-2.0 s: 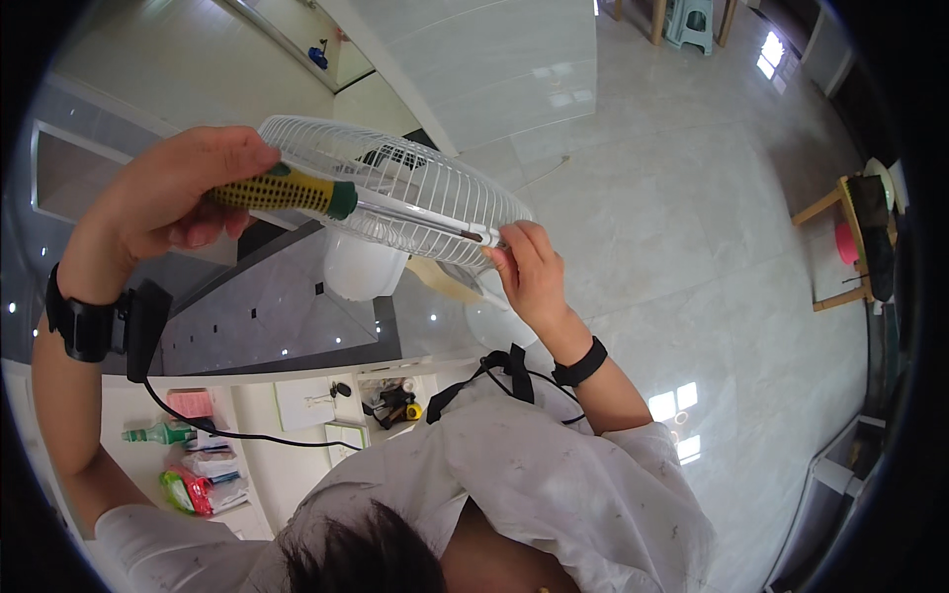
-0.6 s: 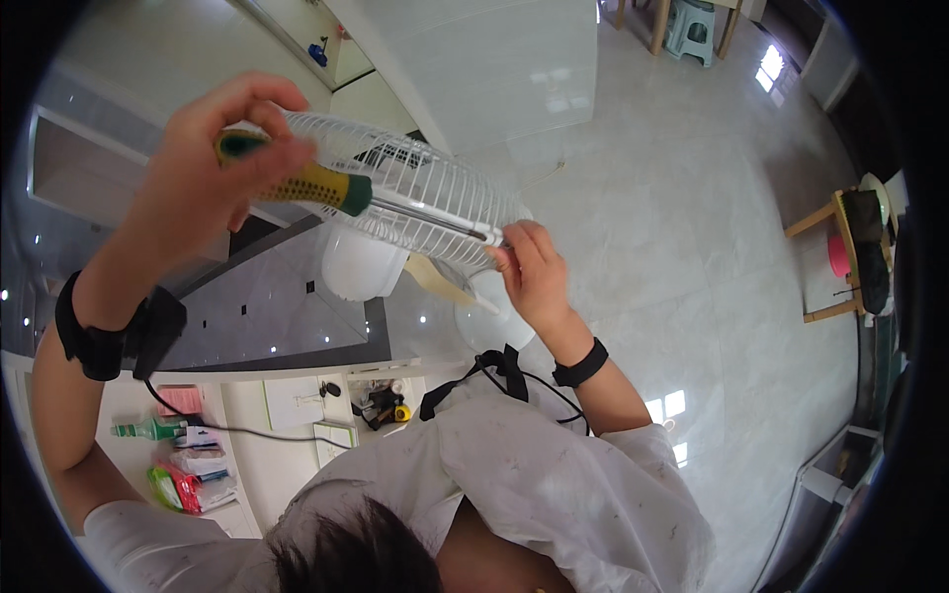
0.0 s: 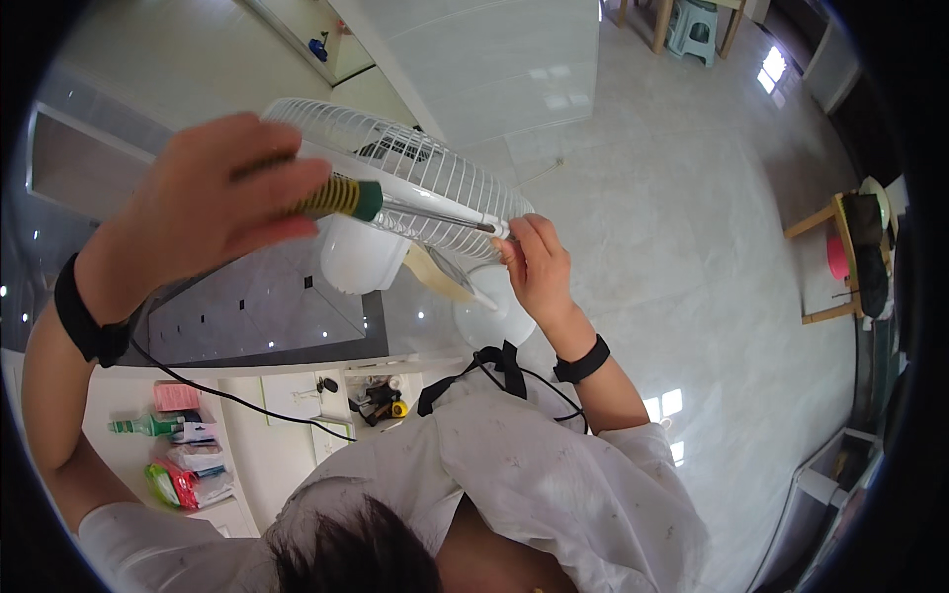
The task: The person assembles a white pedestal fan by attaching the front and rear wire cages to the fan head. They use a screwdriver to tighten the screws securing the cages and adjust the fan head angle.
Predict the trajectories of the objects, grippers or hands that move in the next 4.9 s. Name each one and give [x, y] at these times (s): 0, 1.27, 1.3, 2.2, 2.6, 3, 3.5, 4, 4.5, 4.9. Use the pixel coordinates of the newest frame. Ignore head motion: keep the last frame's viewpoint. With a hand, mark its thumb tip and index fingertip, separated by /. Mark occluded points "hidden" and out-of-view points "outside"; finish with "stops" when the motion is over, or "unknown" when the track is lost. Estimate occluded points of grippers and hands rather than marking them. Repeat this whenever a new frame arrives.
yellow and green screwdriver: [362, 199] [348, 194] [350, 196] [375, 231] [343, 200] [347, 189] [365, 222] [371, 215] [358, 210] [358, 217]
left hand: [314, 196]/[319, 142] [306, 162]/[285, 189] [308, 165]/[290, 181] [312, 249]/[328, 216] [296, 115]/[295, 145] [309, 127]/[289, 170] [324, 181]/[314, 165] [305, 220]/[314, 184] [318, 186]/[294, 184] [343, 180]/[317, 159]

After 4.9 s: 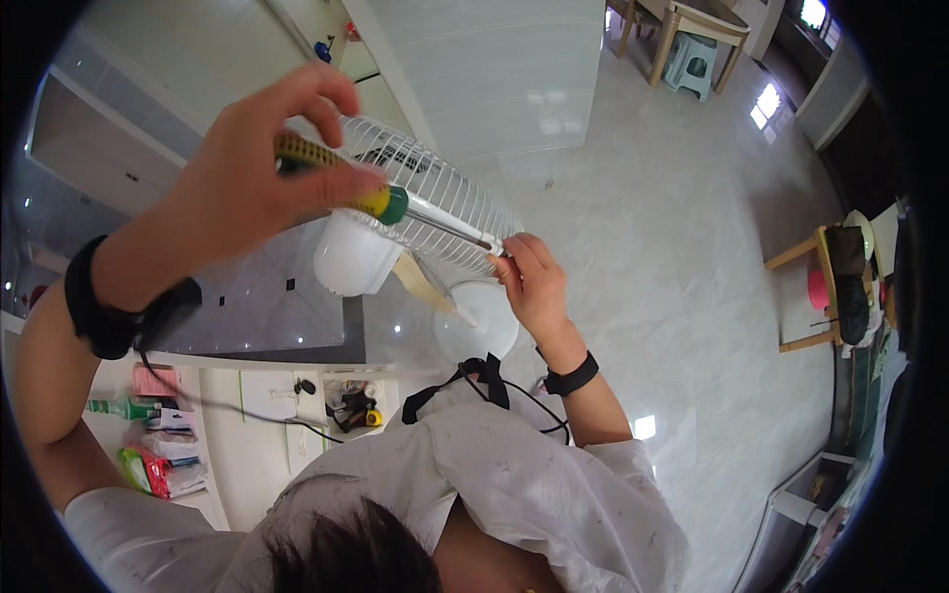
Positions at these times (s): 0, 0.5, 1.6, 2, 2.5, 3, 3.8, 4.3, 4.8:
yellow and green screwdriver: [385, 202] [396, 237] [354, 220] [384, 316] [584, 343] [600, 393] [629, 442] [523, 480] [500, 476]
white pedestal fan: [406, 200] [400, 192] [394, 201] [394, 201] [394, 201] [409, 210] [352, 433] [336, 506] [359, 504]
left hand: [378, 166]/[352, 144] [346, 251]/[346, 212] [290, 212]/[287, 177] [329, 328]/[327, 301] [433, 300]/[406, 292] [423, 264]/[414, 260] [386, 469]/[381, 469] [375, 522]/[375, 521] [400, 561]/[401, 559]
right hand: [490, 260]/[502, 245] [493, 263]/[505, 247] [540, 273]/[544, 267] [523, 357]/[538, 265] [579, 315]/[568, 346] [594, 368]/[582, 395] [612, 426]/[610, 449] [503, 474]/[513, 491] [478, 477]/[494, 489]

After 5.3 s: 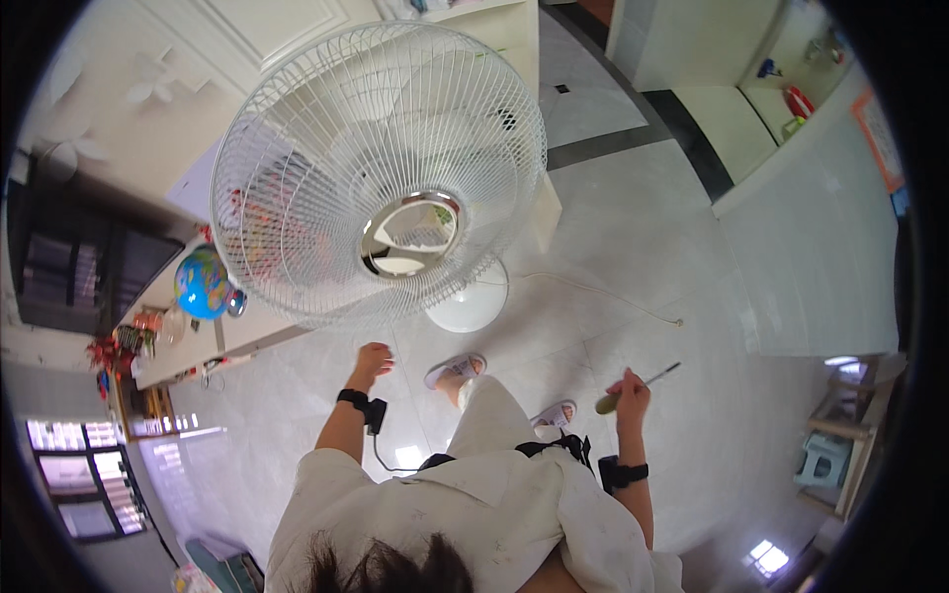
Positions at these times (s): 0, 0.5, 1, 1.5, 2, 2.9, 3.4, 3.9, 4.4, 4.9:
yellow and green screwdriver: [635, 390] [663, 360] [676, 328] [702, 324] [680, 333] [667, 243] outside outside [345, 36] [334, 86]
white fan power cord: [586, 288] [586, 288] [586, 288] [586, 288] [590, 250] [675, 158] [591, 36] outside [204, 173] hidden
left hand: [388, 349]/[390, 346] [495, 343]/[494, 333] [543, 320]/[543, 313] [575, 315]/[573, 315] [577, 292]/[576, 291] [646, 259]/[636, 267] outside [156, 17]/[188, 10] [157, 253]/[164, 246] [275, 297]/[283, 292]
right hand: [627, 367]/[614, 387] [659, 339]/[651, 362] [664, 313]/[660, 332] [693, 315]/[692, 330] [673, 327]/[671, 338] [655, 252]/[657, 252] outside [359, 13]/[353, 12] [327, 65]/[336, 73] [359, 91]/[360, 95]

